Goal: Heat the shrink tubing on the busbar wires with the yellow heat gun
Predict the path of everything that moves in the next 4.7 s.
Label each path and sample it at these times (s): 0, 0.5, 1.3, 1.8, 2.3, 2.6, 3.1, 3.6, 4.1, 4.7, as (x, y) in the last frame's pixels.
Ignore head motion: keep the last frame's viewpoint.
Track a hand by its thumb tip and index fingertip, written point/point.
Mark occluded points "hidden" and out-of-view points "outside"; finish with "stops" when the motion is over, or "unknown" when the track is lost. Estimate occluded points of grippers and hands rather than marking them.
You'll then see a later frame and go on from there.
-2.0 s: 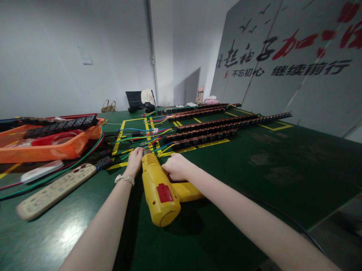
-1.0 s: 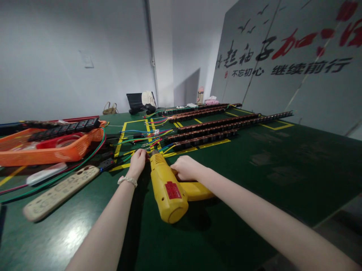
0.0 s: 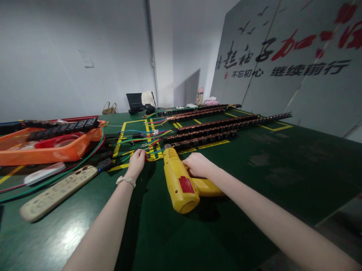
yellow heat gun: (181, 181) (168, 190) (159, 191) (161, 191) (165, 189) (171, 186) (182, 181) (182, 180) (179, 185) (160, 190)
right hand: (187, 169)/(185, 169) (175, 176)/(175, 174) (168, 177)/(168, 175) (168, 177)/(167, 175) (172, 177)/(171, 175) (178, 174)/(176, 174) (187, 167)/(186, 168) (188, 166)/(174, 148) (186, 172)/(170, 151) (167, 176)/(152, 154)

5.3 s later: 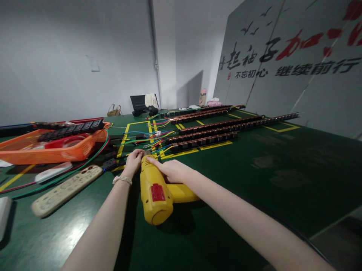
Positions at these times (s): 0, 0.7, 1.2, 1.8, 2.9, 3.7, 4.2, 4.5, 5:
yellow heat gun: (156, 190) (158, 190) (175, 183) (178, 182) (159, 189) (177, 183) (178, 185) (169, 189) (156, 190)
right hand: (164, 176)/(148, 157) (167, 177)/(151, 157) (184, 170)/(168, 152) (186, 170)/(170, 151) (168, 176)/(151, 157) (186, 171)/(170, 151) (186, 172)/(169, 153) (176, 176)/(160, 156) (165, 176)/(149, 157)

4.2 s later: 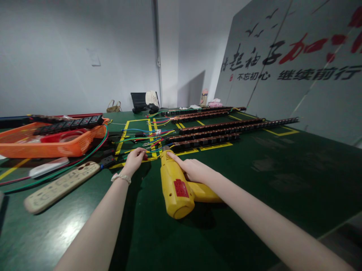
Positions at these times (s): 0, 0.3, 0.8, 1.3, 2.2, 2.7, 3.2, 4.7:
yellow heat gun: (177, 185) (168, 188) (154, 189) (155, 189) (177, 181) (176, 184) (163, 188) (167, 186)
right hand: (186, 172)/(169, 152) (175, 175)/(160, 154) (164, 175)/(148, 155) (165, 175)/(149, 155) (186, 169)/(171, 149) (185, 171)/(169, 151) (171, 175)/(156, 155) (176, 173)/(160, 153)

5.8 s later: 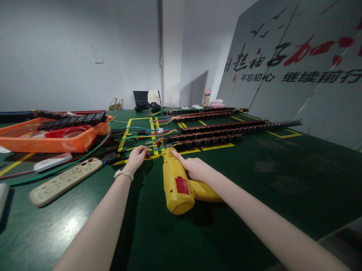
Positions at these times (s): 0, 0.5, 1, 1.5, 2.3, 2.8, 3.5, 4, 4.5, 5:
yellow heat gun: (178, 182) (178, 182) (180, 185) (176, 187) (165, 183) (168, 183) (180, 177) (178, 178) (159, 183) (157, 185)
right hand: (187, 170)/(172, 150) (187, 171)/(173, 150) (185, 173)/(171, 152) (181, 173)/(164, 153) (171, 170)/(155, 154) (176, 171)/(160, 152) (188, 166)/(174, 147) (185, 168)/(172, 148) (170, 172)/(155, 152) (167, 171)/(152, 153)

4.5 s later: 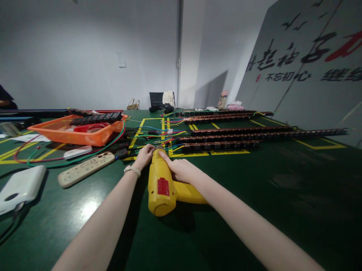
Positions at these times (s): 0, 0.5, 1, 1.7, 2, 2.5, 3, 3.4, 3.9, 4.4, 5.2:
yellow heat gun: (162, 183) (160, 184) (161, 186) (181, 180) (182, 180) (172, 187) (159, 186) (159, 185) (165, 185) (180, 181) (181, 182)
right hand: (174, 173)/(160, 151) (171, 172)/(158, 153) (173, 173)/(160, 153) (192, 170)/(180, 148) (191, 170)/(180, 150) (181, 175)/(168, 153) (170, 174)/(157, 153) (170, 173)/(157, 153) (178, 174)/(165, 152) (192, 171)/(182, 149) (192, 172)/(180, 150)

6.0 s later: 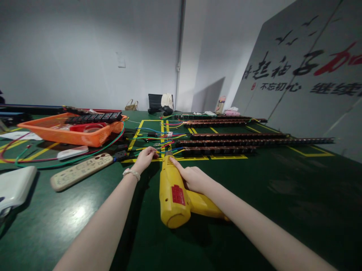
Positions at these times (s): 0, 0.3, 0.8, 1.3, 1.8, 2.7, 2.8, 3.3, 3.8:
yellow heat gun: (175, 192) (168, 190) (165, 191) (174, 204) (174, 203) (167, 196) (164, 193) (160, 188) (161, 188)
left hand: (156, 151)/(157, 152) (156, 151)/(158, 152) (156, 149)/(157, 154) (161, 155)/(156, 161) (160, 155)/(159, 152) (156, 150)/(157, 150) stops
right hand: (184, 179)/(172, 157) (178, 179)/(166, 157) (177, 179)/(165, 156) (184, 188)/(170, 163) (183, 188)/(169, 163) (179, 182)/(167, 156) (176, 180)/(165, 155) (172, 177)/(161, 155) (173, 177)/(162, 155)

